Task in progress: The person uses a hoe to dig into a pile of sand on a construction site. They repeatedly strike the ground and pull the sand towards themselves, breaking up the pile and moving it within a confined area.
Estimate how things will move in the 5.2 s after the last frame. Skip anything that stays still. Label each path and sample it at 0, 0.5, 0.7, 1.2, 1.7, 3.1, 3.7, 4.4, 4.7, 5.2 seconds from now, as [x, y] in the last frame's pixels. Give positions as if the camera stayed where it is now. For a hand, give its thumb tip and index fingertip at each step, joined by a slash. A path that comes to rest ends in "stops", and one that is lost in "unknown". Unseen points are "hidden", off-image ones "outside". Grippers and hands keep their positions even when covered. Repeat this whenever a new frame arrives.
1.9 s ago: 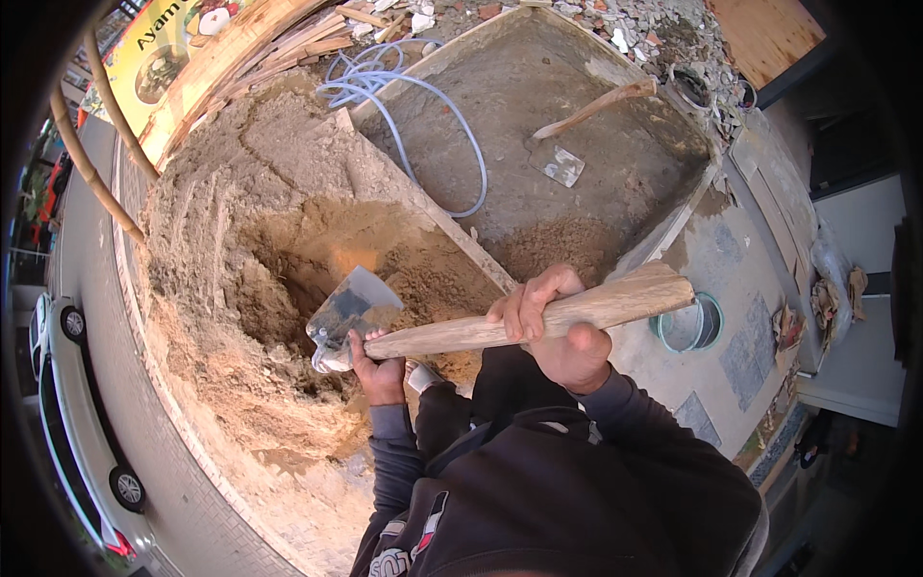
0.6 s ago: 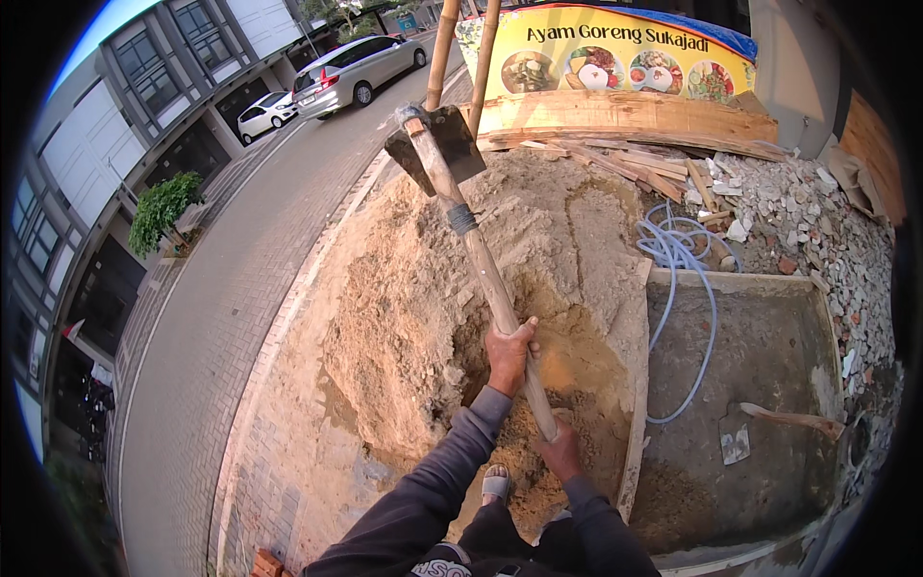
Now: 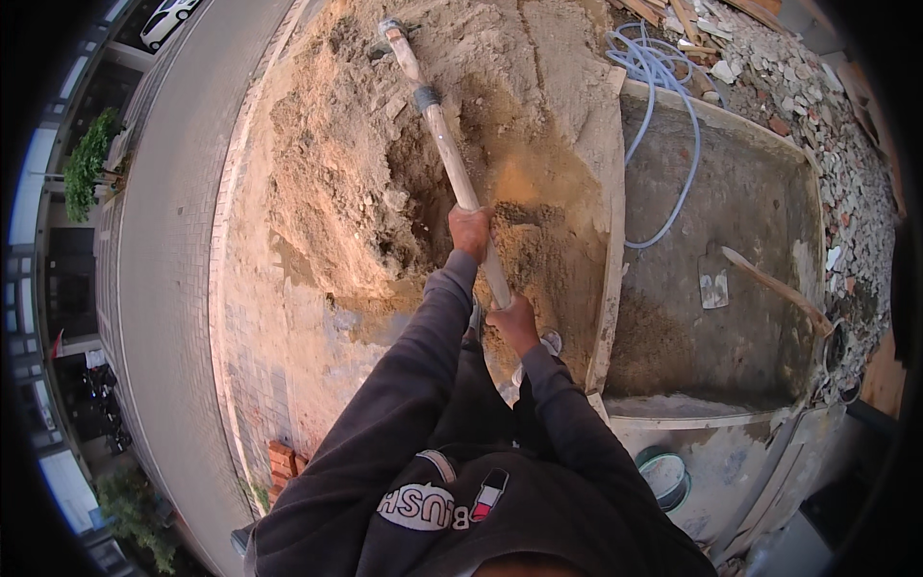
wooden-handled hoe with dark band: [448, 156] [481, 208] [494, 232] [501, 238] [440, 94] [478, 222] [467, 153] [490, 179] [479, 217] [571, 105]
left hand: [492, 207]/[485, 212] [519, 253]/[517, 258] [528, 275]/[527, 279] [524, 277]/[524, 280] [518, 165]/[508, 170] [503, 273]/[500, 276] [504, 185]/[499, 190] [503, 202]/[498, 205] [495, 249]/[490, 250] [587, 130]/[581, 131]
right hand: [493, 317]/[498, 304] [518, 344]/[525, 329] [525, 359]/[531, 346] [522, 366]/[529, 355] [514, 277]/[526, 258] [482, 360]/[495, 353] [478, 316]/[490, 305] [451, 324]/[468, 314] [445, 364]/[460, 357] [513, 252]/[526, 244]

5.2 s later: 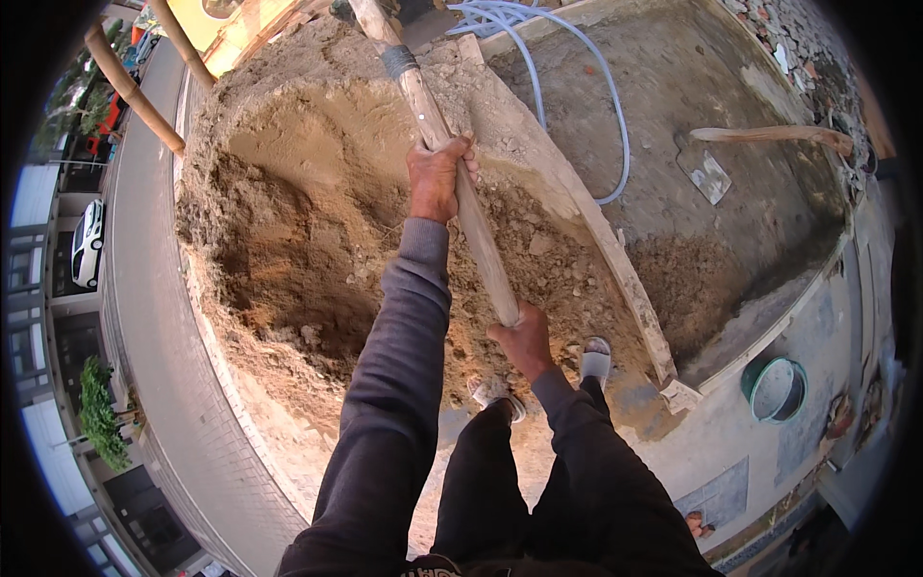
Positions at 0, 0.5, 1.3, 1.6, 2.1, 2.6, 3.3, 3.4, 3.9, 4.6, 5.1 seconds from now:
wooden-handled hoe with dark band: [431, 123] [458, 159] [480, 298] [480, 220] [529, 232] [511, 292] [405, 159] [421, 183] [457, 281] [410, 127] [449, 216]
left hand: [469, 138]/[463, 143] [489, 191]/[483, 195] [515, 352]/[508, 350] [535, 267]/[530, 268] [577, 252]/[576, 256] [546, 317]/[538, 317] [456, 195]/[449, 199] [470, 230]/[464, 235] [491, 301]/[493, 302] [470, 163]/[459, 168] [483, 237]/[486, 239]
right hand: [491, 327]/[500, 305] [471, 333]/[477, 321] [507, 462]/[516, 439] [557, 389]/[571, 370] [618, 348]/[621, 337] [569, 468]/[579, 449] [450, 294]/[458, 288] [462, 325]/[470, 321] [525, 440]/[533, 422] [489, 306]/[492, 283] [506, 379]/[514, 359]

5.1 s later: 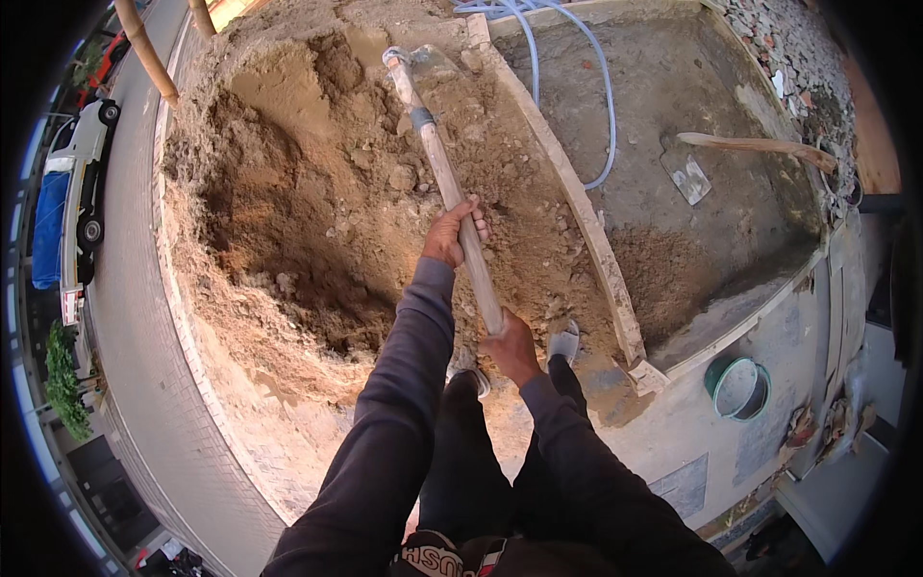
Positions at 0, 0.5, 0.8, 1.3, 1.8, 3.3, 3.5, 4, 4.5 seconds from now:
wooden-handled hoe with dark band: [443, 173] [464, 266] [278, 206] [306, 215] [444, 253] [499, 346] [478, 357] [244, 341] [361, 307]
left hand: [473, 197]/[475, 200] [494, 284]/[491, 285] [328, 220]/[314, 223] [342, 209]/[342, 214] [491, 277]/[481, 280] [551, 339]/[552, 344] [533, 346]/[534, 348] [272, 314]/[276, 316] [405, 300]/[406, 306]
right hand: [484, 339]/[492, 320] [535, 453]/[543, 435] [466, 398]/[459, 369] [450, 350]/[446, 332] [546, 411]/[547, 404] [671, 393]/[668, 376] [660, 380]/[658, 363] [449, 345]/[439, 320] [528, 389]/[527, 373]

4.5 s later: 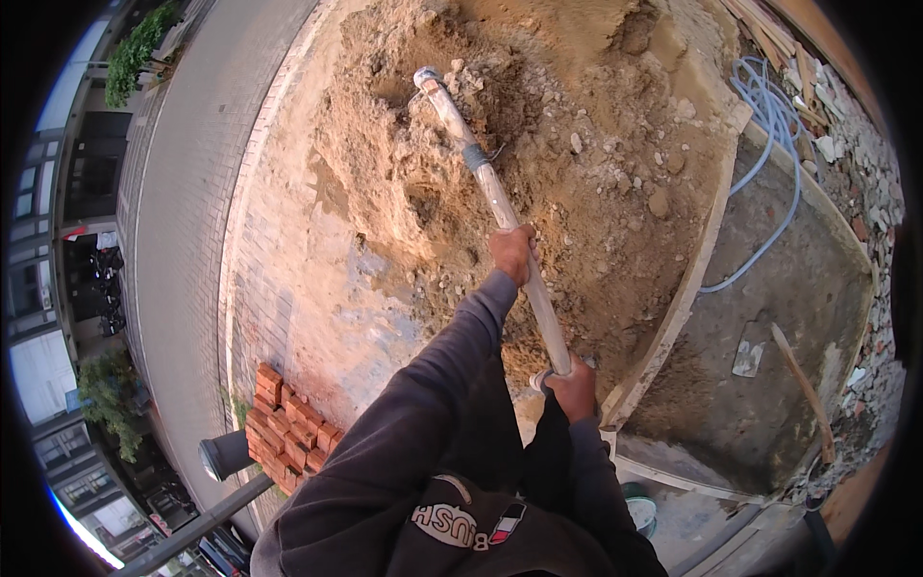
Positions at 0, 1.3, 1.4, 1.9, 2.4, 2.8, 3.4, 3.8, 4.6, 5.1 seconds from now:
wooden-handled hoe with dark band: [498, 202] [484, 121] [499, 143] [525, 207] outside [571, 92] [518, 171] outside [487, 130] [495, 66]
left hand: [532, 230]/[530, 235] [528, 174]/[523, 179] [538, 195]/[534, 199] [556, 266]/[551, 267] [606, 29]/[583, 29] [580, 172]/[566, 170] [546, 242]/[537, 240] [567, 0]/outside [505, 164]/[510, 172] [552, 151]/[543, 147]
right hand: [551, 376]/[560, 364] [518, 286]/[530, 271] [524, 313]/[535, 296] [518, 387]/[531, 375] [541, 150]/[554, 137] [528, 252]/[532, 259] [496, 357]/[511, 344] [494, 162]/[511, 145] [485, 317]/[501, 304] [500, 300]/[518, 284]

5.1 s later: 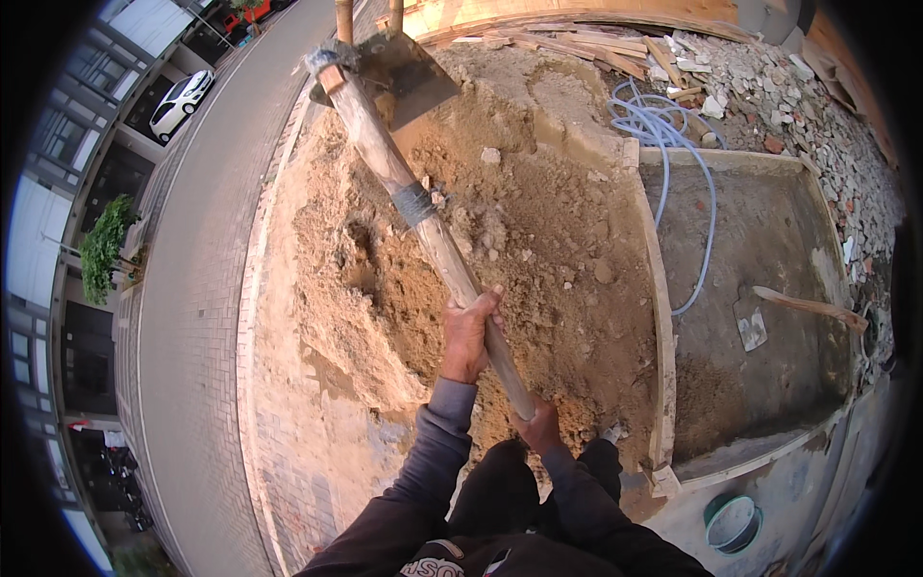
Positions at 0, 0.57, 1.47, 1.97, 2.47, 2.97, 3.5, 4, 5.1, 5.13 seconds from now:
wooden-handled hoe with dark band: [434, 241] [472, 187] [486, 238] [501, 308] [527, 377] [542, 382] [521, 367] [455, 306] [573, 416] [572, 414]
left hand: [497, 290]/[490, 289] [508, 246]/[505, 251] [516, 316]/[511, 323] [525, 391]/[519, 399] [555, 453]/[549, 458] [562, 415]/[562, 418] [540, 383]/[535, 385] [478, 300]/[477, 304] [592, 422]/[591, 425] [592, 423]/[592, 427]
right hand: [512, 414]/[521, 396] [488, 299]/[493, 298] [487, 368]/[490, 362] [491, 438]/[494, 431] [524, 500]/[531, 493] [545, 512]/[553, 500] [520, 511]/[531, 497] [534, 461]/[539, 438] [627, 545]/[636, 533] [627, 545]/[637, 534]

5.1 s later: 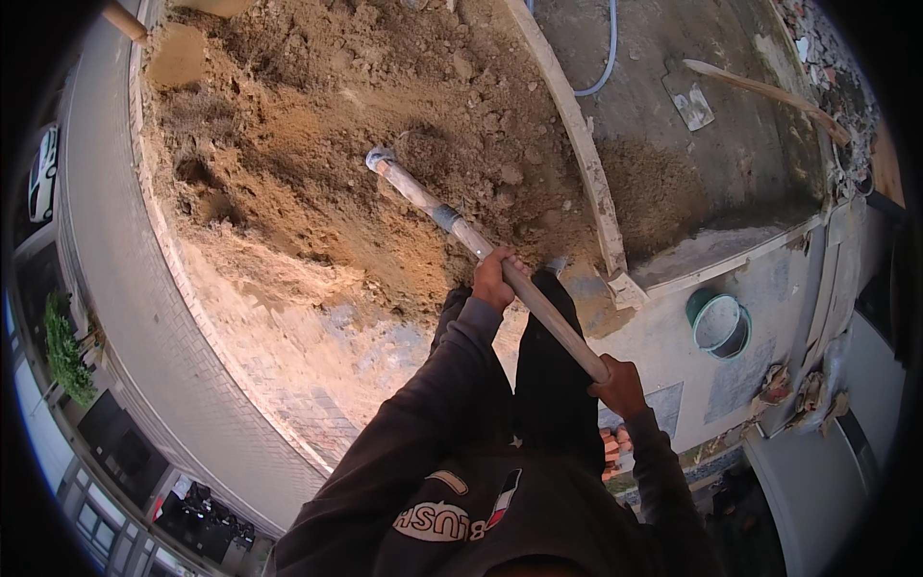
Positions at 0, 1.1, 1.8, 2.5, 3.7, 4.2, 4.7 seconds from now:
wooden-handled hoe with dark band: [476, 244] [418, 207] [292, 31] [418, 202] [499, 254] [475, 155] [391, 142]
left hand: [507, 245]/[508, 250] [452, 215]/[450, 218] [360, 66]/[358, 73] [429, 201]/[434, 205] [543, 267]/[543, 272] [418, 233]/[429, 227] [333, 381]/[332, 386]
right hand: [592, 387]/[600, 371] [510, 375]/[516, 355] [354, 144]/[356, 138] [482, 372]/[490, 362] [601, 389]/[609, 379] [685, 291]/[685, 262] [646, 232]/[593, 146]

